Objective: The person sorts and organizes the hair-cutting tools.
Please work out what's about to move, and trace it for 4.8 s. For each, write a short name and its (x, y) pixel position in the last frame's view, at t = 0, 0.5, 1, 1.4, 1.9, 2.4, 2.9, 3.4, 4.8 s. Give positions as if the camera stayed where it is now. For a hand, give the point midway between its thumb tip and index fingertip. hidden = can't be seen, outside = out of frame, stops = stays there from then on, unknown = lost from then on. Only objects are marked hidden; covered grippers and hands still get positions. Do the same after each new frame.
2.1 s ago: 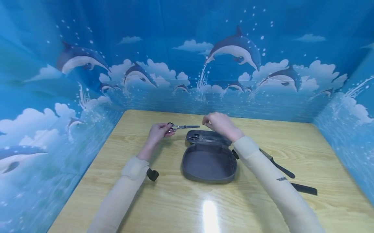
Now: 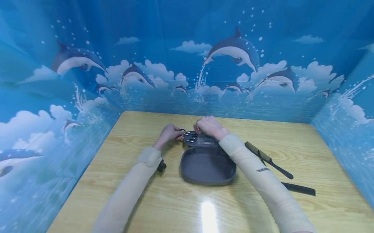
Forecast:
silver hair scissors: (192, 133) (194, 133) (196, 134) (198, 134) (198, 134) (199, 134) (199, 134) (198, 134) (202, 134)
left hand: (182, 134) (185, 132) (187, 133) (188, 132) (187, 135) (190, 134) (188, 135) (187, 137) (187, 142)
right hand: (199, 130) (199, 131) (199, 131) (200, 130) (199, 131) (198, 132) (197, 133) (197, 134) (260, 149)

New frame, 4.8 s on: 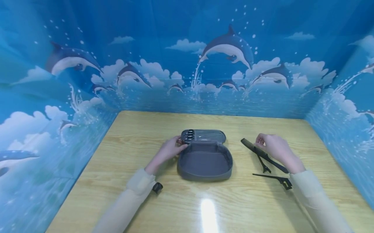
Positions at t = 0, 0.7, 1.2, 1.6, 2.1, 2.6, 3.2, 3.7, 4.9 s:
black hair clip: (262, 162) (261, 162) (260, 161) (256, 156) (239, 145) (215, 141) (214, 142) (212, 143) (205, 155)
left hand: (184, 140) (183, 144) (183, 144) (183, 143) (185, 137) (208, 144) (210, 150) (206, 148) (197, 157)
right hand: (256, 145) (258, 159) (257, 159) (254, 155) (239, 144) (215, 142) (213, 143) (213, 143) (228, 156)

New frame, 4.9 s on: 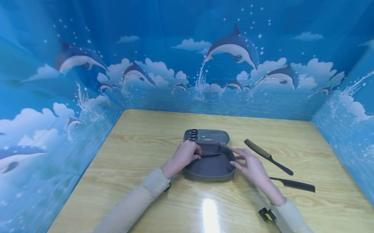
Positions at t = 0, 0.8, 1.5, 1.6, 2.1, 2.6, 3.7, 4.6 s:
black comb with rounded handle: (269, 157) (269, 157) (269, 157) (269, 157) (269, 157) (264, 155) (262, 152) (256, 135)
left hand: (200, 157) (202, 156) (202, 155) (202, 155) (193, 148) (187, 149) (187, 151) (189, 147)
right hand: (231, 156) (231, 158) (231, 158) (231, 158) (247, 146) (257, 148) (252, 146) (251, 124)

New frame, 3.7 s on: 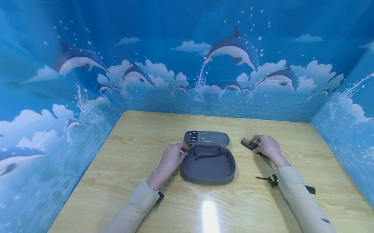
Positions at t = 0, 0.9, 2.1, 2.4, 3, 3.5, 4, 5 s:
black comb with rounded handle: (263, 154) (255, 136) (225, 142) (222, 137) (212, 144) (209, 159) (210, 160) (208, 163)
left hand: (187, 152) (189, 149) (213, 149) (209, 146) (197, 154) (195, 164) (199, 164) (200, 165)
right hand: (252, 147) (251, 125) (231, 133) (231, 136) (233, 149) (231, 154) stops

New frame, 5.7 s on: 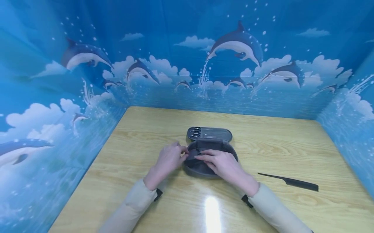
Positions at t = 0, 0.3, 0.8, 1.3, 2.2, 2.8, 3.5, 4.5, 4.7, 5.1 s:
black rat-tail comb: (289, 181) (289, 181) (289, 181) (289, 181) (289, 181) (289, 181) (289, 181) (289, 181) (288, 181) (283, 176)
right hand: (200, 161) (192, 162) (193, 163) (193, 165) (198, 164) (216, 155) (268, 168) (294, 183) (293, 183) (288, 177)

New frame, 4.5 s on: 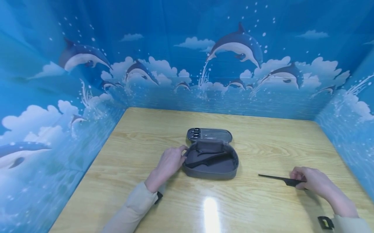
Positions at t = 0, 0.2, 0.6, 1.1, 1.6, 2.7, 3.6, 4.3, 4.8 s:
black rat-tail comb: (289, 182) (288, 182) (283, 177) (280, 166) (266, 157) (222, 159) (218, 161) (204, 148) (207, 157)
left hand: (187, 153) (187, 154) (187, 154) (187, 155) (190, 147) (217, 159) (214, 162) (197, 151) (201, 159)
right hand: (294, 184) (293, 183) (288, 177) (287, 167) (273, 158) (229, 158) (227, 161) (239, 146) (235, 154)

